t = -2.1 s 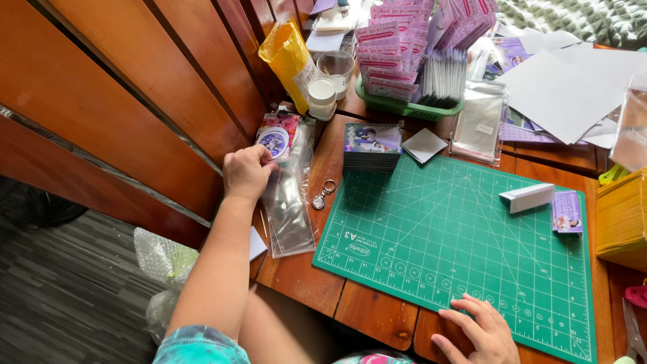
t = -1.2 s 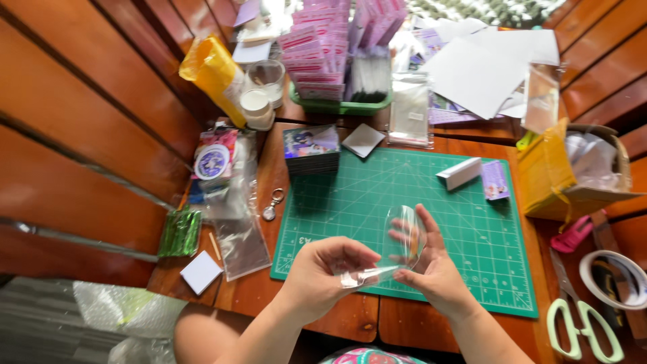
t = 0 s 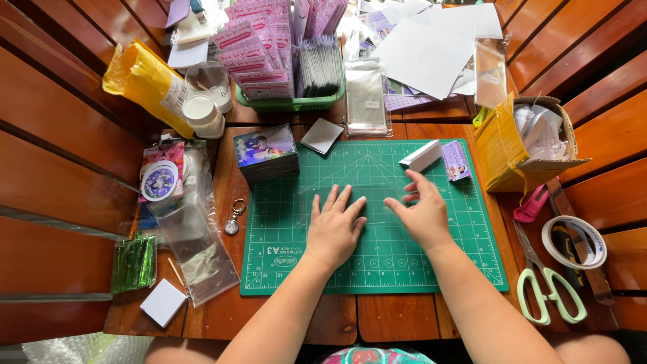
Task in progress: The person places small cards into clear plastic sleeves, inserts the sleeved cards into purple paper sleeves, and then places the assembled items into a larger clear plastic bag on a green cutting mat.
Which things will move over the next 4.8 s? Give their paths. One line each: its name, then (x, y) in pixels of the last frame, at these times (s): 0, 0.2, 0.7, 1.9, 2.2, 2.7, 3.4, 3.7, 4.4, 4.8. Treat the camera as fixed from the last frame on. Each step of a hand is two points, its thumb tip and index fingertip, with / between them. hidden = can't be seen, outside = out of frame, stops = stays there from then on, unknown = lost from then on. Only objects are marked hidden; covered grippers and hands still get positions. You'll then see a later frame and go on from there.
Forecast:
purple printed header card: hidden hidden hidden hidden hidden hidden (371, 222) (376, 229) (385, 235) (384, 235)
left hand: (365, 219)/(365, 201) (364, 219)/(364, 201) (357, 216)/(355, 196) (357, 218)/(354, 197) (357, 218)/(356, 196) (358, 219)/(355, 196) (378, 212)/(374, 209) (383, 218)/(375, 213) (374, 214)/(372, 212) (371, 215)/(370, 213)
right hand: (387, 201)/(409, 172) (396, 215)/(396, 199) (392, 219)/(392, 206) (473, 171)/(465, 119) (467, 160)/(454, 129) (472, 183)/(464, 153) (373, 255)/(376, 197) (372, 206)/(377, 202) (370, 215)/(372, 211) (368, 216)/(370, 211)

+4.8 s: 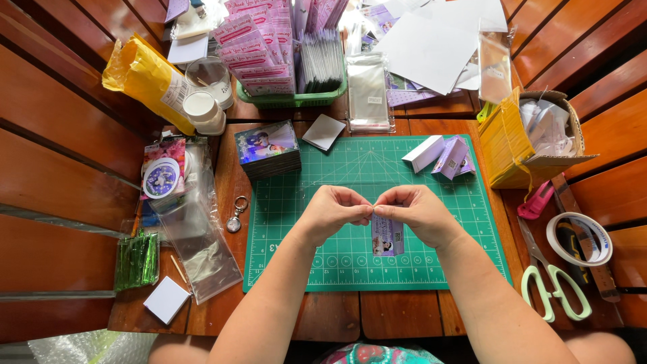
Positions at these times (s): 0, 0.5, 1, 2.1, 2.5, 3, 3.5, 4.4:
purple printed header card: (387, 233) (390, 233) (388, 213) (384, 204) (381, 210) (368, 215) (401, 207) (420, 199)
left hand: (374, 213)/(372, 210) (375, 211)/(373, 208) (374, 198)/(374, 197) (395, 203)/(385, 193) (365, 199)/(367, 204) (378, 209)/(374, 202) (389, 208)/(379, 210) (371, 206)/(374, 193)
right hand: (370, 213)/(373, 208) (373, 214)/(375, 207) (376, 197)/(389, 190) (395, 189)/(394, 193) (401, 190)/(398, 196) (417, 196)/(398, 175) (397, 205)/(403, 195) (418, 198)/(417, 180)

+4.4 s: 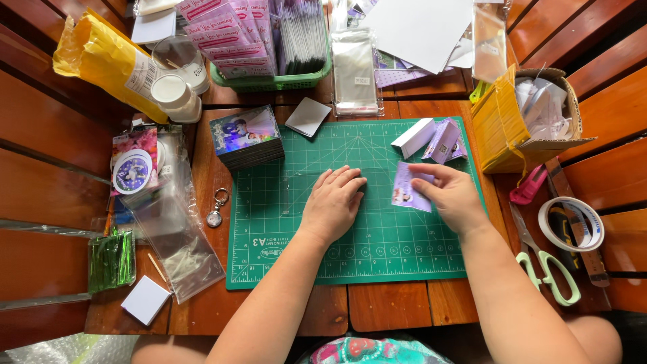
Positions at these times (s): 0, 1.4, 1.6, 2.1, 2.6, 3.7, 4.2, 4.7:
clear plastic sleeve: (326, 192) (326, 192) (326, 192) (326, 192) (326, 192) (329, 192) (347, 196) (306, 213)
purple printed header card: (412, 187) (387, 186) (386, 187) (386, 187) (386, 187) (387, 186) (388, 178) (365, 187)
left hand: (361, 195)/(365, 181) (365, 199)/(364, 179) (364, 199)/(364, 179) (364, 199)/(364, 179) (368, 200)/(364, 179) (375, 210)/(369, 172) (303, 201)/(302, 192) (357, 198)/(352, 182)
right hand: (410, 186)/(409, 167) (381, 184)/(377, 170) (382, 184)/(378, 170) (382, 183)/(378, 169) (382, 183)/(377, 169) (412, 190)/(388, 176) (395, 179)/(401, 159) (370, 183)/(373, 171)

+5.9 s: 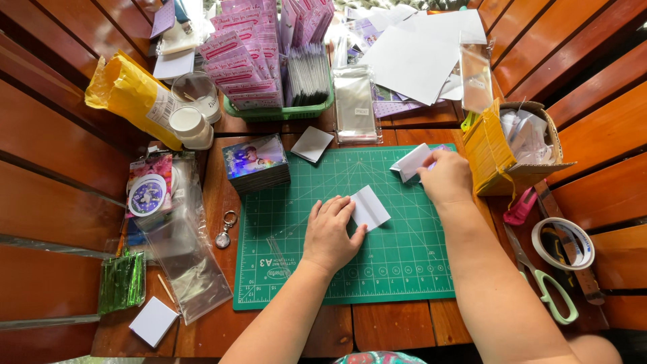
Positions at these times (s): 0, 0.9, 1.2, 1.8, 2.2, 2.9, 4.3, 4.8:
left hand: (364, 228)/(354, 203) (361, 206)/(359, 196) (372, 223)/(369, 204) (367, 225)/(367, 207) (366, 222)/(366, 216) (352, 217)/(350, 203) (364, 225)/(352, 201) (349, 219)/(353, 201)
right hand: (421, 170)/(424, 167) (391, 203)/(383, 192) (391, 202)/(384, 192) (388, 203)/(385, 187) (375, 206)/(373, 193) (366, 215)/(362, 210) (355, 198)/(377, 193) (366, 219)/(388, 204)

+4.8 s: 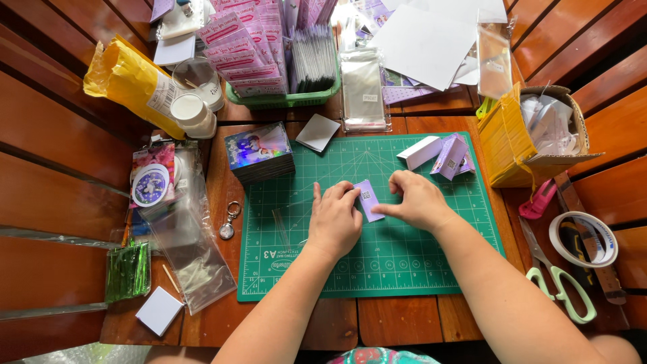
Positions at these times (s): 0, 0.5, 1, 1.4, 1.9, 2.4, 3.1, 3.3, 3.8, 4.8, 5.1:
clear plastic sleeve: (318, 216) (318, 216) (318, 216) (318, 216) (342, 197) (348, 203) (351, 222) (351, 222) (348, 225) (351, 217) (352, 218)
purple printed header card: (369, 200) (368, 199) (369, 200) (371, 198) (372, 196) (361, 254) (369, 256) (369, 256) (354, 266) (358, 260) (357, 259)
holographic photo card: (258, 146) (258, 146) (258, 146) (258, 146) (258, 146) (258, 146) (255, 144) (255, 140) (354, 109) (366, 147) (366, 155)
left hand: (355, 210)/(359, 192) (375, 191)/(354, 183) (375, 180)/(356, 183) (371, 161)/(356, 173) (338, 183)/(357, 208) (337, 170)/(351, 165) (353, 188)/(358, 195) (352, 189)/(356, 198) (353, 180)/(354, 180) (353, 181)/(340, 169) (353, 178)/(344, 169)
right hand: (372, 210)/(396, 195) (370, 216)/(395, 200) (370, 219)/(394, 203) (369, 217)/(380, 184) (368, 201)/(374, 198) (336, 250)/(348, 234) (258, 157)/(263, 151) (264, 150)/(265, 149) (373, 92)/(362, 97) (376, 151)/(396, 122) (380, 153)/(389, 125)

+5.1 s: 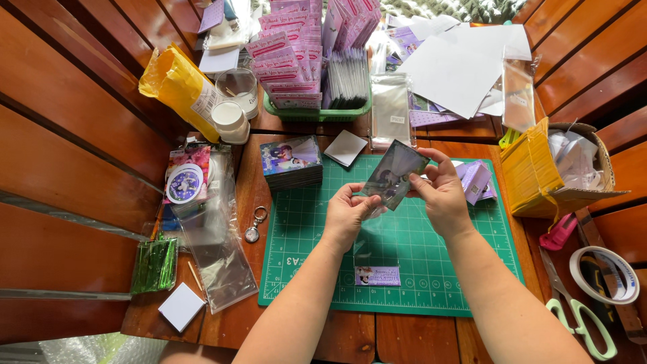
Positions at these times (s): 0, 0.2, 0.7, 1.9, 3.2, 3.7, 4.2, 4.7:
clear plastic sleeve: (377, 235) (379, 234) (383, 219) (385, 215) (389, 208) stops
purple printed header card: (377, 276) (377, 276) (376, 272) (379, 261) (380, 249) stops
holographic photo card: (394, 175) (391, 183) (383, 209) (386, 215) (388, 210) stops
left hand: (380, 195)/(370, 186) (381, 197)/(373, 187) (388, 203)/(378, 187) (388, 209)/(386, 204) (382, 206)/(386, 182) stops
right hand: (409, 175)/(420, 148) (408, 176)/(409, 153) (385, 197)/(389, 179) (392, 194)/(393, 183) (398, 190)/(393, 178) (397, 191)/(392, 180) (395, 190)/(392, 180) (398, 185)/(398, 158)

